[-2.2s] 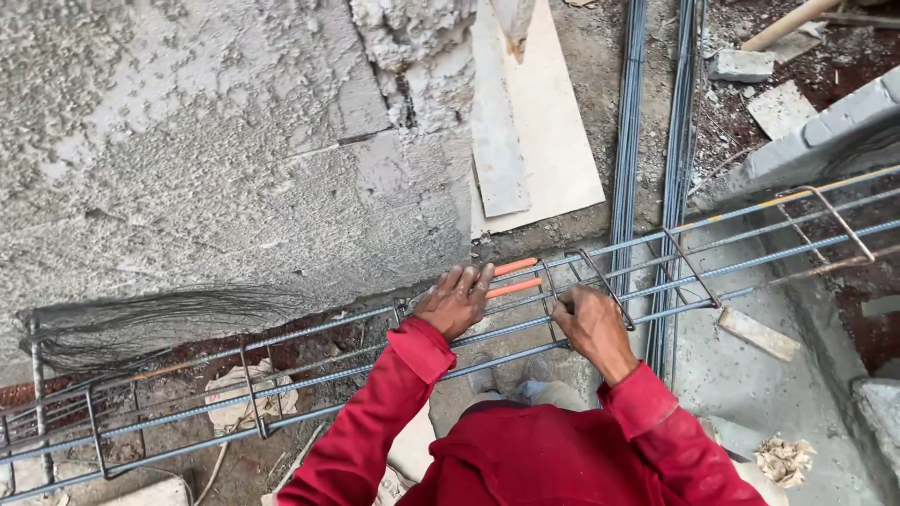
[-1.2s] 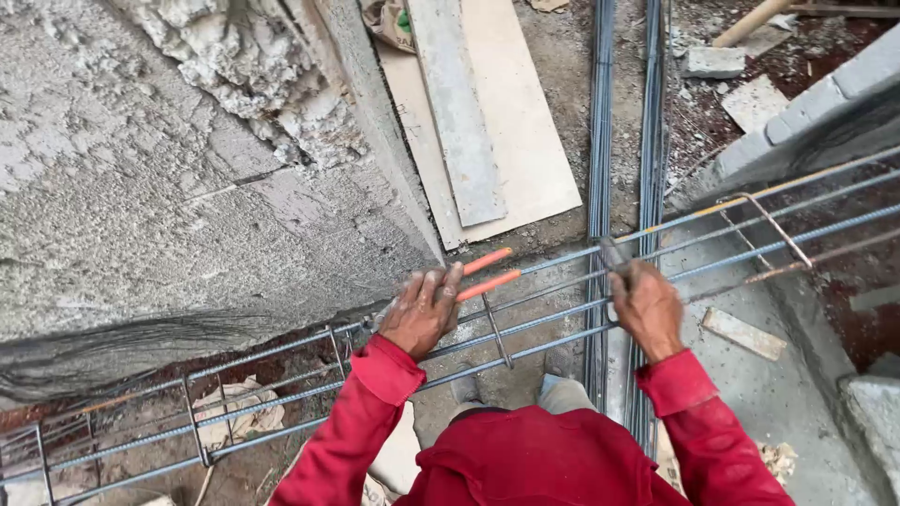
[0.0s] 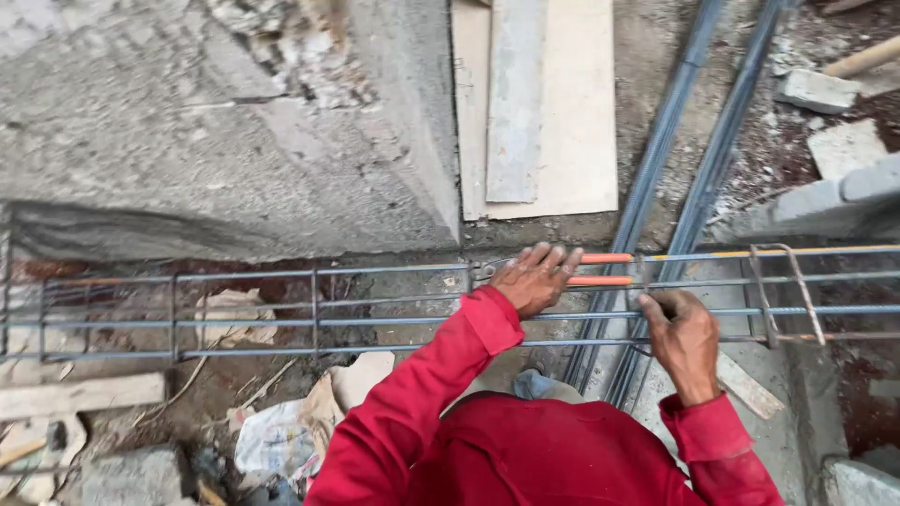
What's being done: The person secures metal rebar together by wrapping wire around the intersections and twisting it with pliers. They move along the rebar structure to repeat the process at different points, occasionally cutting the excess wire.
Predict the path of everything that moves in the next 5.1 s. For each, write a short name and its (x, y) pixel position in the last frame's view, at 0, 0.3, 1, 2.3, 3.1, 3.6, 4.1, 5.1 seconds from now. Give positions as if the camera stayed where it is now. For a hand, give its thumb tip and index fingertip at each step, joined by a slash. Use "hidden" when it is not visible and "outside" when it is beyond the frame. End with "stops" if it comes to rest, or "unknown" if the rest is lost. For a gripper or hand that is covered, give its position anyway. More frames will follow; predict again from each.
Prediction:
orange-handled pliers: (570, 270) (567, 273) (554, 272) (725, 281) (719, 283) (730, 288) (834, 252) (821, 277)
rectangular steel stirrup: (641, 292) (636, 298) (619, 292) stops
rectangular steel stirrup: (759, 295) (759, 295) (747, 280) (829, 303) (839, 307) (712, 302) stops
pale rusty steel stirrup: (796, 292) (796, 292) (796, 292) (796, 292) (796, 292) outside outside outside
left hand: (560, 281)/(576, 249) (551, 284)/(574, 251) (539, 289)/(559, 253) (708, 296)/(733, 260) (703, 294)/(728, 261) (709, 305)/(738, 264) (806, 263)/(851, 221) (805, 292)/(824, 254)
right hand: (644, 299)/(653, 301) (638, 301)/(647, 300) (701, 298)/(714, 289) (814, 312)/(821, 312) (789, 316)/(791, 313) (866, 337)/(875, 335) (882, 317)/(888, 319) outside

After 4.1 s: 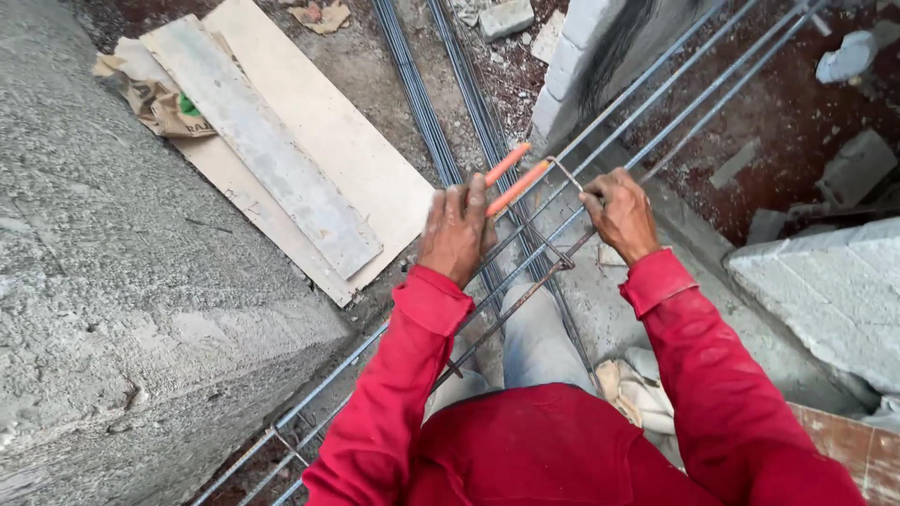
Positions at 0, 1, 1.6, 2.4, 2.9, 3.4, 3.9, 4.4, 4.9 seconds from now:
orange-handled pliers: (489, 198) (482, 228) (465, 255) (494, 250) (466, 369) (427, 368) outside outside outside
pale rusty steel stirrup: (571, 184) (552, 192) (537, 215) (558, 217) (538, 201) hidden hidden hidden hidden
left hand: (484, 216)/(475, 172) (510, 230)/(497, 194) (483, 253)/(470, 221) (497, 263)/(490, 227) (529, 317)/(507, 283) outside outside outside outside
right hand: (583, 195)/(590, 193) (583, 193)/(588, 188) (563, 220)/(566, 214) (573, 231)/(577, 223) (592, 181)/(579, 168) (510, 338)/(494, 329) outside outside outside

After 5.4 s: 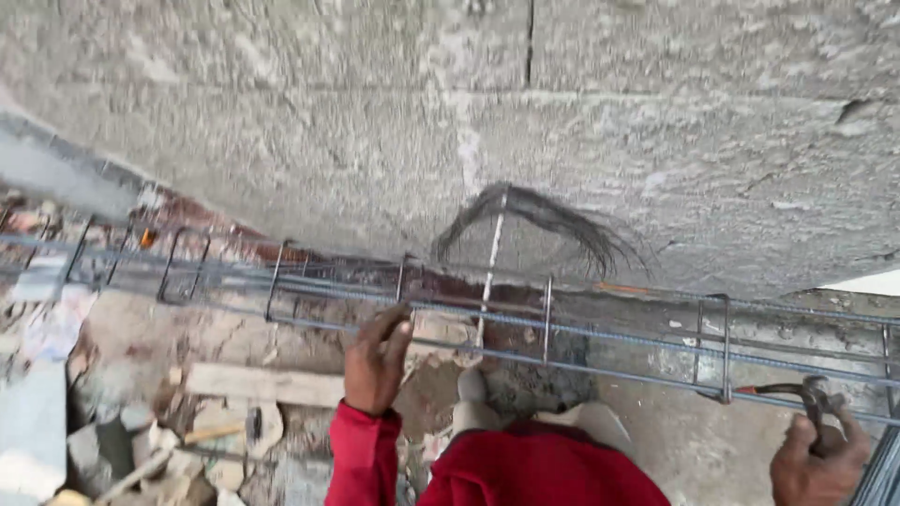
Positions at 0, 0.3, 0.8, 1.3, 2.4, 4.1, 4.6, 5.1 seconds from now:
strand of tie wire: hidden hidden hidden hidden hidden hidden (701, 430) (737, 420)
left hand: (404, 326)/(400, 308) (347, 280)/(348, 263) (505, 231)/(509, 211) (521, 218)/(524, 203) (540, 207)/(518, 183) (766, 451)/(804, 434) (752, 264)/(781, 282) (709, 431)/(721, 424)
right hand: (798, 417)/(843, 412) (832, 432)/(857, 425) (534, 227)/(535, 208) (549, 216)/(550, 208) (544, 200)/(548, 196) outside outside (785, 452)/(779, 395)

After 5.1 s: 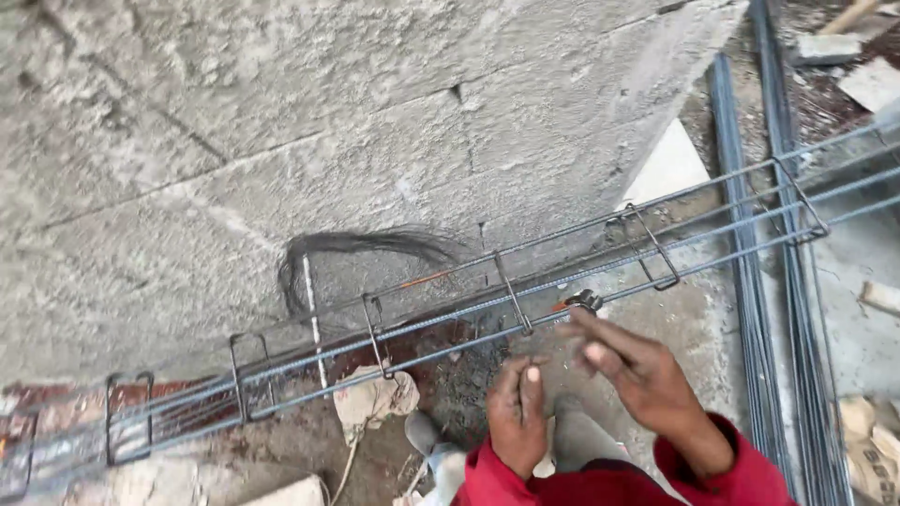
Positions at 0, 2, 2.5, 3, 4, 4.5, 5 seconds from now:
strand of tie wire: (551, 351) hidden hidden outside (374, 355) (374, 339) (396, 325)
left hand: (532, 372)/(543, 361) outside unknown
right hand: (590, 359)/(574, 317) (477, 446)/(466, 444) (455, 440)/(442, 435) (497, 500)/(501, 505) (402, 342)/(387, 339) (390, 323)/(386, 324) (402, 317)/(406, 308)

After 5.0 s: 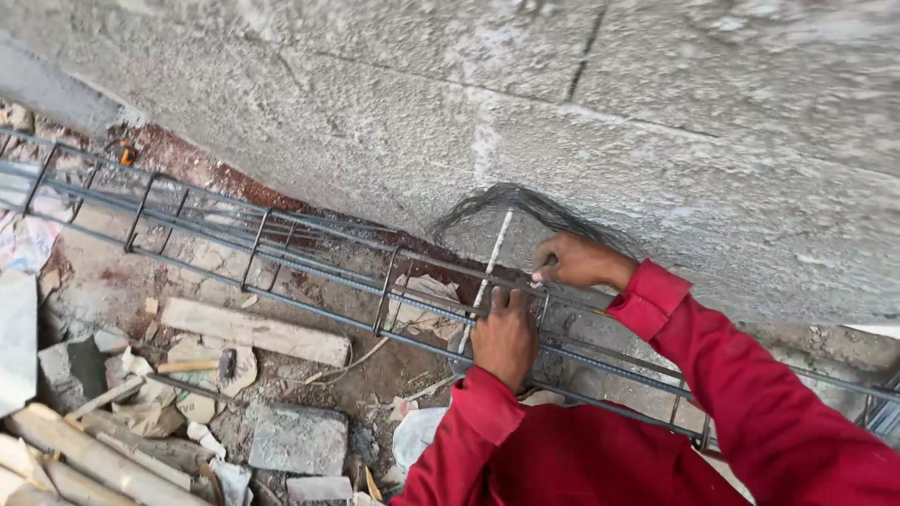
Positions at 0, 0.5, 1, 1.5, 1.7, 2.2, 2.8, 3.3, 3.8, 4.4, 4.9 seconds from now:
orange-handled pliers: (740, 435) (740, 435) (740, 435) (740, 435) (740, 435) (740, 435) (740, 435) (740, 435) (740, 435) (740, 435) (866, 472)
strand of tie wire: (532, 285) (537, 282) (545, 290) (548, 293) (542, 288) (538, 287) (578, 281) (580, 259) (552, 273) (587, 256) (574, 269)
left hand: (525, 313)/(519, 303) (539, 303)/(531, 304) (530, 309)/(528, 305) (535, 303)/(528, 299) (534, 307)/(528, 295) (536, 305)/(530, 301) (554, 287)/(556, 282) (585, 266)/(589, 260) (546, 286)/(541, 270) (534, 261)/(528, 254) (547, 268)/(550, 245)
right hand: (536, 278)/(541, 270) (540, 275)/(548, 268) (556, 309)/(559, 305) (568, 312)/(563, 307) (561, 303)/(552, 303) (545, 300)/(545, 301) (574, 292)/(578, 286) (576, 315)/(564, 290) (556, 270)/(560, 262) (715, 454)/(737, 453) (857, 504)/(839, 498)

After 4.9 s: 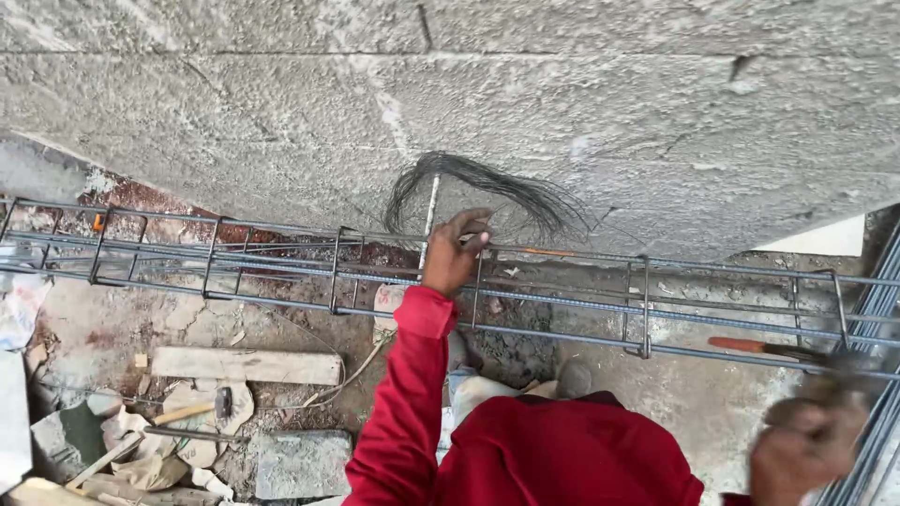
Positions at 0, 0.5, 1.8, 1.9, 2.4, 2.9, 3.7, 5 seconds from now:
orange-handled pliers: (795, 360) (598, 277) (498, 185) (497, 181) (505, 171) (498, 179) (468, 115) (472, 146)
strand of tie wire: (513, 232) (545, 199) (509, 213) (510, 210) (504, 203) (552, 107) (499, 35) hidden
left hand: (487, 235)/(487, 214) (501, 238)/(501, 232) (492, 229)/(496, 220) (493, 228)/(496, 219) (512, 245)/(504, 196) (530, 195)/(521, 185) (511, 191)/(486, 157) (535, 193)/(538, 177)
right hand: (797, 394)/(786, 395) (633, 299)/(621, 275) (547, 225)/(502, 197) (546, 220)/(500, 197) (527, 200)/(531, 189) (536, 206)/(539, 150) (429, 99)/(448, 92) (504, 129)/(591, 88)

